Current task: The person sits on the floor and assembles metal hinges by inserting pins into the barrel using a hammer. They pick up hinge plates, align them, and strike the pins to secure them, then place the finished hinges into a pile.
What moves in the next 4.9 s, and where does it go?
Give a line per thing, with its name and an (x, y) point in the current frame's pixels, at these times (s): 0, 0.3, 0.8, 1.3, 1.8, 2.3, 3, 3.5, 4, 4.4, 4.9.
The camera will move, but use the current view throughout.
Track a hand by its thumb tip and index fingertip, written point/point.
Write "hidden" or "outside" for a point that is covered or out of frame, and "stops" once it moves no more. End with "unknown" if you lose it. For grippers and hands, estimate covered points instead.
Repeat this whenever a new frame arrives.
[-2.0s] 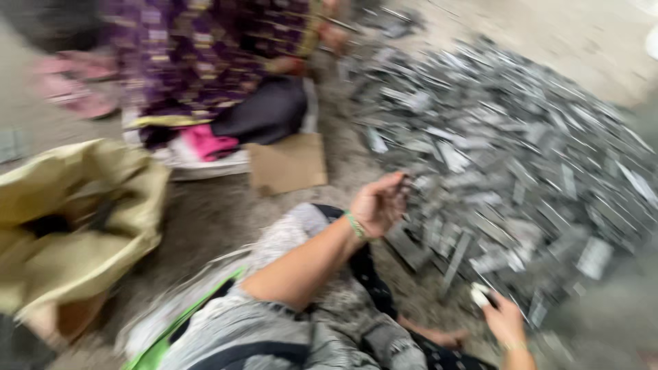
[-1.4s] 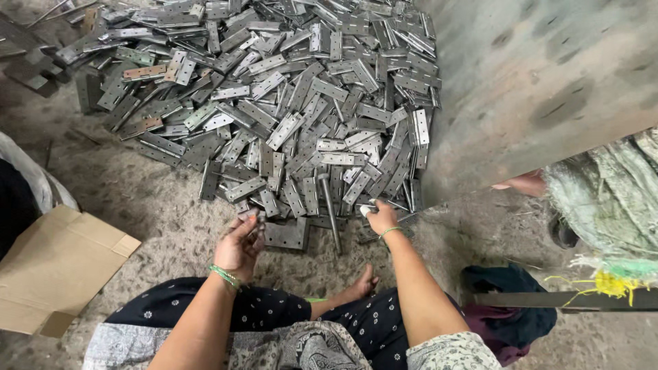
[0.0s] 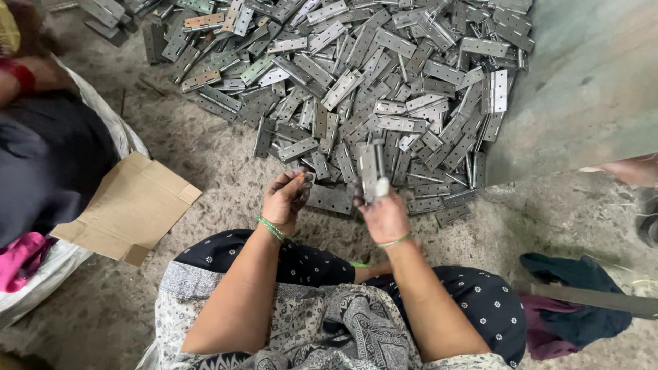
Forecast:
steel butt hinge: (371, 171) (350, 197) (355, 194) (348, 204) (341, 191) (326, 201) (329, 206) (330, 207) (313, 200) (284, 170) (284, 161)
left hand: (300, 178)/(300, 172) (298, 185)/(299, 179) (304, 190)/(302, 183) (307, 195)/(306, 188) (312, 199)/(307, 191) (327, 206)/(318, 192) (328, 208)/(319, 190) (322, 211)/(320, 199) (319, 200)/(313, 189) (292, 167)/(292, 150) (293, 160)/(284, 141)
right hand: (377, 195)/(369, 181) (356, 208)/(352, 210) (357, 212)/(361, 204) (350, 221)/(351, 216) (349, 214)/(348, 210) (336, 219)/(334, 211) (344, 217)/(339, 209) (348, 210)/(341, 208) (334, 203)/(334, 198) (342, 180)/(356, 159) (346, 172)/(357, 156)

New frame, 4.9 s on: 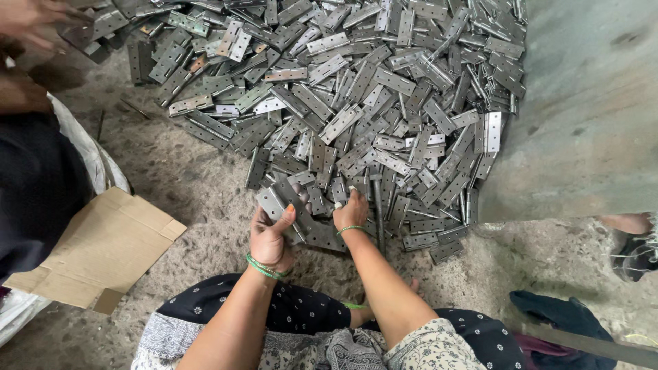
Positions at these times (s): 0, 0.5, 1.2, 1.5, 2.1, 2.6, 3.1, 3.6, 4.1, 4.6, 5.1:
steel butt hinge: (284, 210) (272, 212) (282, 221) (276, 228) (273, 233) (275, 242) (299, 249) (299, 240) (300, 240) (298, 244) (313, 254)
steel butt hinge: (340, 192) (339, 191) (347, 214) (348, 236) (345, 231) (338, 236) (326, 247) (331, 250) (330, 248) (328, 251) (338, 257)
left hand: (294, 209)/(284, 187) (284, 207)/(274, 190) (286, 207)/(281, 194) (283, 214)/(276, 201) (284, 222)/(274, 208) (291, 228)/(282, 224) (325, 250)/(314, 242) (323, 248)/(314, 241) (323, 253)/(318, 237) (325, 248)/(318, 236) (323, 246)/(326, 236)
right hand: (340, 205)/(352, 189) (334, 206)/(350, 192) (355, 241)/(353, 219) (354, 251)/(349, 246) (345, 250)/(346, 241) (344, 249)/(343, 245) (345, 249)/(335, 252) (343, 255)/(340, 246) (345, 249)/(338, 247) (340, 254)/(340, 248) (352, 262)/(350, 243)

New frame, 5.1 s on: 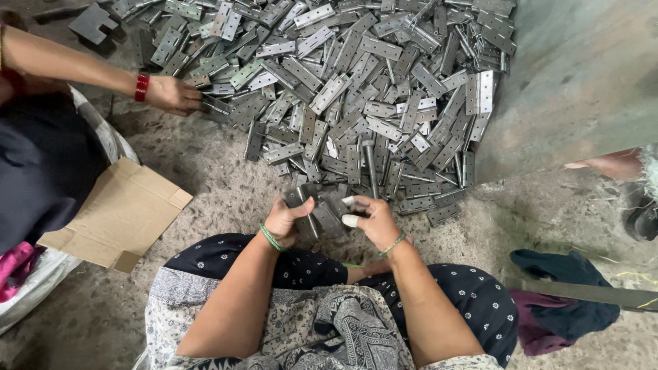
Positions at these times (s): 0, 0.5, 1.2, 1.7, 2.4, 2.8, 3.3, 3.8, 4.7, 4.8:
steel butt hinge: (304, 209) (307, 211) (302, 194) (295, 192) (285, 191) (288, 189) (280, 188) (284, 202) (275, 200) (276, 196)
steel butt hinge: (329, 213) (322, 218) (315, 187) (309, 184) (301, 184) (305, 182) (294, 179) (299, 194) (285, 192) (286, 189)
steel butt hinge: hidden hidden hidden hidden hidden hidden (353, 182) (348, 190) (343, 169) (343, 169)
left hand: (313, 200)/(317, 193) (314, 208)/(329, 201) (316, 191)/(306, 154) (306, 180)/(303, 165) (301, 185)/(298, 174) (308, 183)/(302, 172) (291, 175)/(289, 165) (289, 181)/(301, 180) (286, 184)/(285, 178) (288, 186)/(285, 179)
right hand: (344, 220)/(342, 202) (346, 213)/(344, 221) (356, 148)/(345, 127) (362, 140)/(351, 134) (348, 158)/(358, 145) (354, 181)/(364, 162) (371, 197)/(360, 187) (359, 213)/(355, 205) (348, 211)/(356, 196) (350, 203)/(356, 186)

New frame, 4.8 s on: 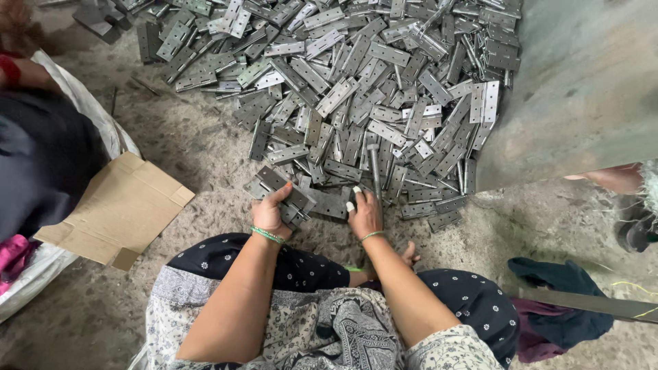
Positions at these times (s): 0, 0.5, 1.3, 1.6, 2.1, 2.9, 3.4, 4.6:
steel butt hinge: (286, 191) (289, 187) (285, 181) (280, 185) (282, 190) (287, 201) (276, 206) (280, 201)
steel butt hinge: hidden hidden (352, 178) (352, 192) (352, 206) (323, 203) (310, 201) hidden
left hand: (288, 188)/(284, 181) (291, 185)/(287, 176) (287, 182)/(283, 170) (283, 187)/(280, 177) (283, 190)/(280, 183) (316, 205)/(308, 194) stops
right hand: (349, 205)/(355, 189) (349, 187)/(351, 171) (361, 186)/(358, 176) (358, 204)/(357, 203) (352, 213)/(353, 214) (337, 218)/(335, 208) (339, 213)/(335, 207) (348, 215)/(343, 203)

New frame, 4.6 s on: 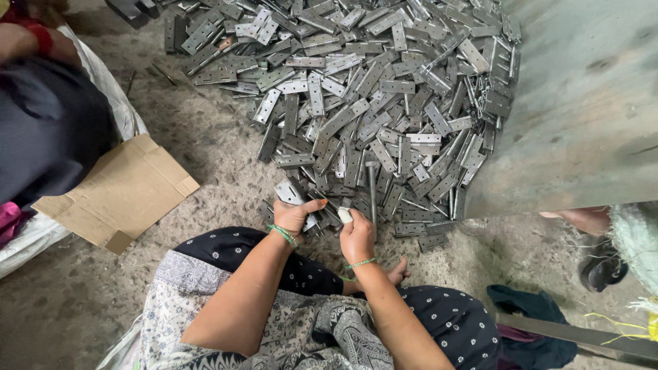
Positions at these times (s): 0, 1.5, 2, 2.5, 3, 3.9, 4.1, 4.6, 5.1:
large steel bolt used as a hammer: (372, 197) (372, 197) (372, 197) (372, 197) (372, 197) (376, 194) (386, 183) (328, 212) (365, 202)
steel butt hinge: (294, 196) (280, 184) (285, 179) (278, 178) (279, 179) (281, 180) (280, 180) stops
steel butt hinge: hidden (316, 208) (317, 212) (328, 207) (338, 208) (334, 216) stops
left hand: (324, 203)/(316, 191) (292, 179)/(285, 172) (300, 183)/(288, 161) (286, 173)/(286, 159) (287, 174)/(283, 159) (290, 176)/(287, 166) (290, 178)/(287, 165) (285, 178)/(279, 166) (289, 183)/(282, 170)
right hand: (352, 219)/(348, 208) (365, 224)/(379, 206) (306, 234)/(323, 205) (319, 237)/(331, 211) (329, 228)/(344, 214) (366, 217)/(375, 209) (382, 208)/(377, 209) (343, 239)/(348, 229) (367, 224)/(375, 220)

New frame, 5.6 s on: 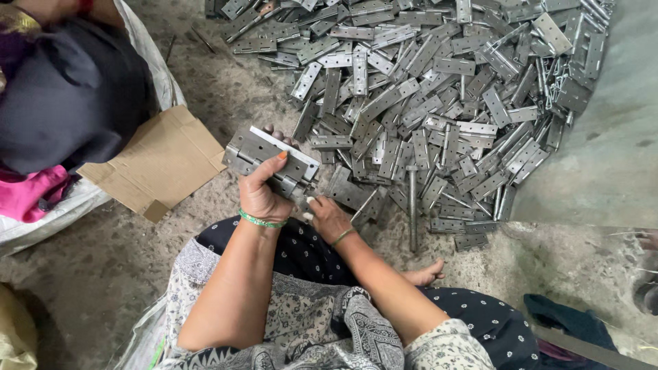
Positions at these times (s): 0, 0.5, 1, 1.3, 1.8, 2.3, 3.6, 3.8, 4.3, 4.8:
steel butt hinge: (270, 164) (267, 161) (273, 159) (281, 164) (291, 167) (293, 169) (309, 222) (311, 215) (331, 206) (333, 203)
steel butt hinge: (368, 208) (368, 208) (368, 208) (352, 181) (335, 188) (337, 189) (331, 213) (334, 206) (355, 203) (374, 198)
left hand: (284, 159)/(269, 128) (279, 156)/(267, 130) (283, 156)/(272, 130) (292, 159)/(281, 133) (301, 163)/(297, 146) (303, 161)/(295, 146) (332, 207)/(328, 186) (332, 221)/(328, 198) (346, 211)/(344, 188) (342, 200)/(345, 184)
right hand: (313, 215)/(310, 203) (301, 213)/(309, 206) (325, 204)/(324, 184) (344, 200)/(349, 182) (344, 209)/(340, 207) (338, 214)/(333, 210) (349, 202)/(341, 198) (348, 210)/(338, 208) (375, 217)/(365, 216) (396, 217)/(387, 215)

